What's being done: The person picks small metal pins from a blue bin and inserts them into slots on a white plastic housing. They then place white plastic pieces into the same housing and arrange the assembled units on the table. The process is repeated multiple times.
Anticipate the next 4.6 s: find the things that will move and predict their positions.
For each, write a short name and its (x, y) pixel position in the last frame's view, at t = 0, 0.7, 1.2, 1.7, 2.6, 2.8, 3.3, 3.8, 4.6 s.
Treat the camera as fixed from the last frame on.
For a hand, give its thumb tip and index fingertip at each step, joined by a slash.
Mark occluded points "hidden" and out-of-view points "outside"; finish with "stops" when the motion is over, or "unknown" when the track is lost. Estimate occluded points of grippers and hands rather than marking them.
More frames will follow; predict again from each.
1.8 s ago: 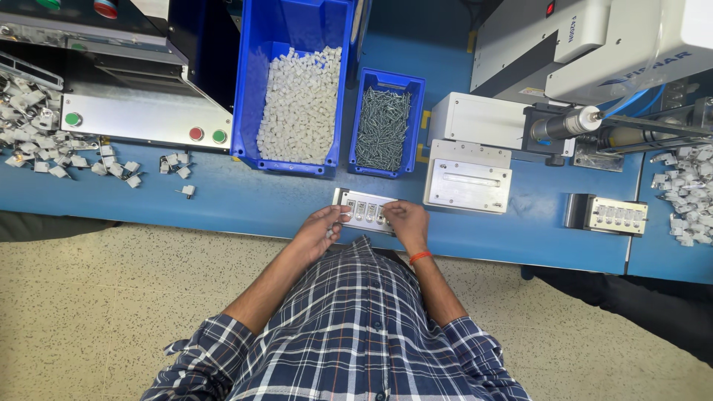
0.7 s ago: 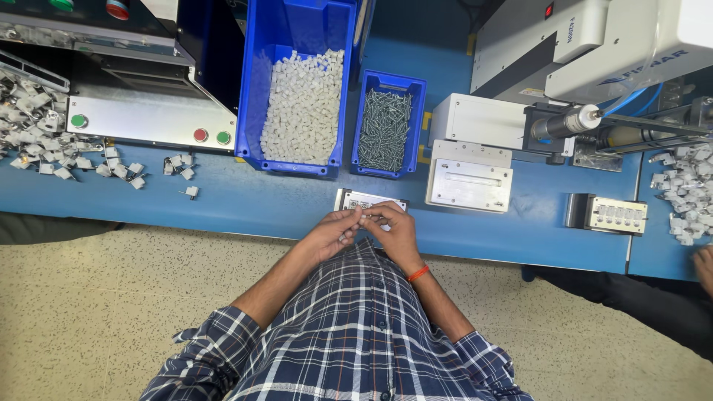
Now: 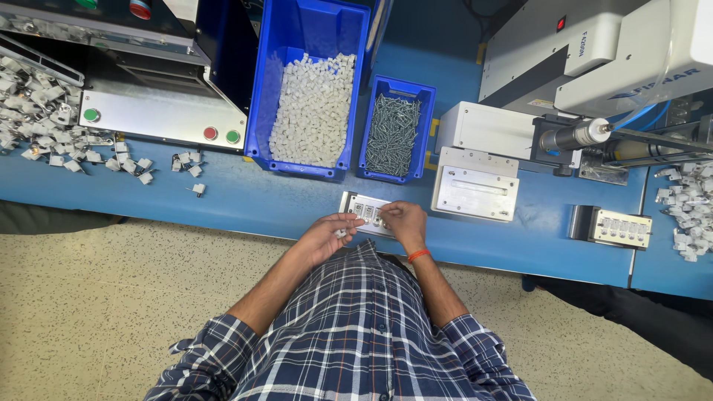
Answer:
handful of small white plastic pieces: (341, 232) (341, 229) (348, 229) (334, 229) (336, 230) (338, 230) (340, 232) (307, 168) hidden
left hand: (348, 222)/(356, 218) (346, 216)/(358, 210) (353, 215)/(363, 211) (338, 221)/(347, 217) (341, 219)/(352, 212) (343, 221)/(353, 213) (347, 224)/(355, 214) (309, 158)/(316, 154) (299, 201)/(302, 194)
right hand: (381, 213)/(383, 210) (377, 213)/(379, 203) (358, 223)/(358, 214) (372, 212)/(373, 206) (371, 210)/(373, 204) (370, 210)/(372, 206) (347, 227)/(348, 216) (373, 212)/(373, 205) (360, 211)/(363, 206)

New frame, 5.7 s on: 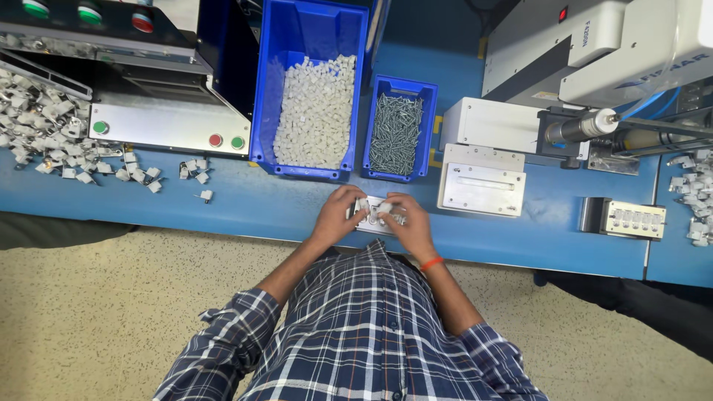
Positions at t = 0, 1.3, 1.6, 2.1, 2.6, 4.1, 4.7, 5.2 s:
five-slot metal fixture plate: (377, 215) (377, 215) (377, 215) (377, 215) (356, 206) (521, 240) (625, 248) (614, 244)
five-slot metal fixture plate with white housings: (636, 219) (636, 219) (636, 219) (636, 219) (636, 219) (636, 219) (636, 219) (621, 205)
handful of assembled white units: (373, 208) (381, 212) (337, 199) (291, 199) (36, 144) hidden hidden hidden
left hand: (365, 211)/(363, 198) (355, 195)/(371, 195) (327, 183)/(352, 183) (275, 185)/(287, 181) outside/(13, 126) (378, 224)/(357, 174) (350, 212)/(321, 173) (344, 211)/(315, 172)
right hand: (383, 217)/(388, 204) (402, 218)/(408, 206) (336, 209)/(334, 193) (294, 215)/(288, 187) (343, 204)/(343, 195) (515, 251)/(517, 222) (629, 255)/(620, 231) (622, 235)/(629, 207)

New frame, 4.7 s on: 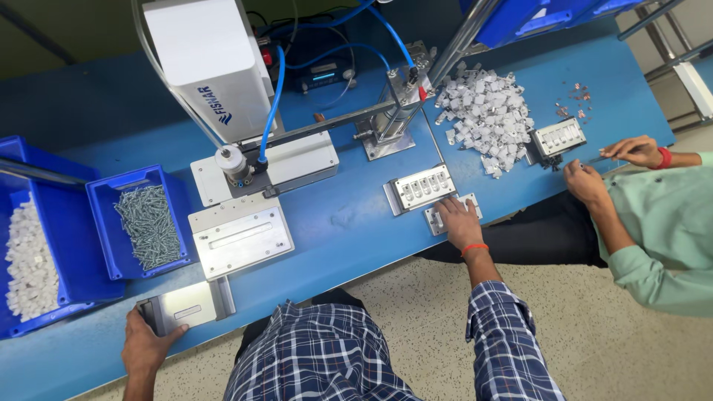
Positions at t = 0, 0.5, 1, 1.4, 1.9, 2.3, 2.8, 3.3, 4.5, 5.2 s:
five-slot metal fixture plate with white housings: (424, 187) (419, 186) (405, 191) (256, 240) (221, 249) (224, 247) (232, 248) stops
left hand: (187, 328)/(135, 310) (181, 330)/(126, 313) (178, 333)/(126, 313) (176, 335)/(115, 303) (174, 335)/(122, 305) (168, 334)/(125, 309) (169, 331)/(115, 314) (164, 331)/(112, 312) (159, 242)/(149, 222) (137, 230)/(135, 222)
right hand: (455, 221)/(439, 204) (433, 211)/(423, 186) (410, 208)/(393, 176) (269, 262)/(251, 221) (236, 268)/(209, 231) (237, 270)/(207, 230) (287, 201)/(285, 187) (263, 94)/(260, 75) (297, 278)/(296, 275) (294, 274)/(294, 272)

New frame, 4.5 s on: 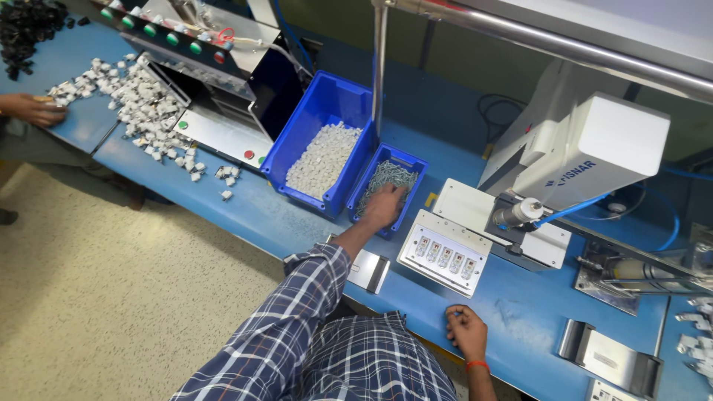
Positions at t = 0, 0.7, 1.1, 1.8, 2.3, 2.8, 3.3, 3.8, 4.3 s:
left hand: (397, 206)/(403, 189) (385, 187)/(387, 181) (379, 182)/(387, 178) (378, 187)/(383, 182) (378, 179)/(379, 176) (398, 189)/(392, 184) (380, 186)/(382, 183) stops

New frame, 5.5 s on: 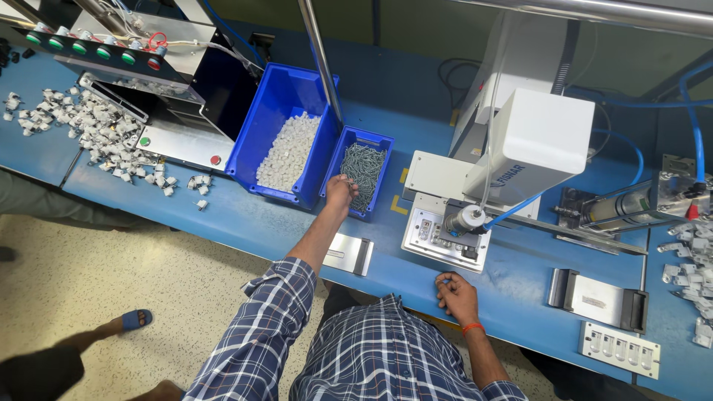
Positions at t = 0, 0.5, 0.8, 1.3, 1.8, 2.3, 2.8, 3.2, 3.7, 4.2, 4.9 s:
handful of metal pins: (349, 186) (341, 193) (350, 219) (376, 252) (360, 256) (342, 257) (349, 249) (380, 265) (381, 271) (372, 271) (393, 274)
left hand: (346, 174)/(349, 176) (340, 182)/(342, 181) (346, 205)/(352, 205) (375, 238)/(383, 239) (369, 250)/(372, 254) (351, 252)/(349, 263) (358, 239)/(359, 254) (382, 257)/(385, 271) (381, 265)/(388, 276) (376, 264)/(382, 271) (398, 270)/(402, 282)
right hand: (438, 283)/(436, 280) (438, 283)/(436, 280) (430, 287)/(428, 281) (381, 264)/(392, 250) (376, 249)/(381, 244) (356, 253)/(356, 249) (430, 261)/(430, 256) (503, 250)/(506, 248) (483, 241)/(487, 238) (453, 243)/(456, 243) (402, 270)/(404, 261)

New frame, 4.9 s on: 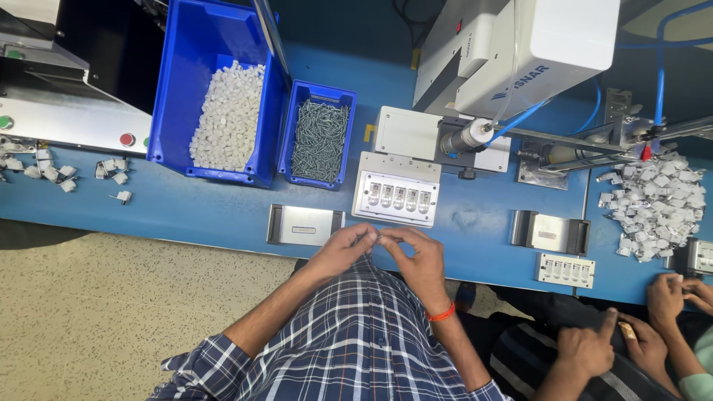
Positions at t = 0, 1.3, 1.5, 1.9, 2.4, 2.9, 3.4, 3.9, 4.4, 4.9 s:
handful of metal pins: (369, 239) (354, 246) (355, 248) (343, 246) (337, 228) (335, 233) (349, 236) (358, 227) (334, 238) (336, 235)
left hand: (374, 236)/(378, 245) (355, 237)/(368, 213) (359, 239)/(372, 215) (346, 237)/(355, 227) (344, 236)/(348, 218) (346, 234)/(344, 223) (358, 244)/(355, 226) (354, 227)/(361, 224) (336, 230)/(345, 225) (340, 233)/(346, 227)
right hand: (383, 239)/(383, 229) (362, 244)/(361, 230) (369, 241)/(368, 231) (410, 199)/(413, 192) (397, 196)/(397, 190) (396, 199)/(401, 189) (357, 237)/(358, 228) (371, 231)/(372, 224) (396, 197)/(400, 191) (385, 199)/(389, 189)

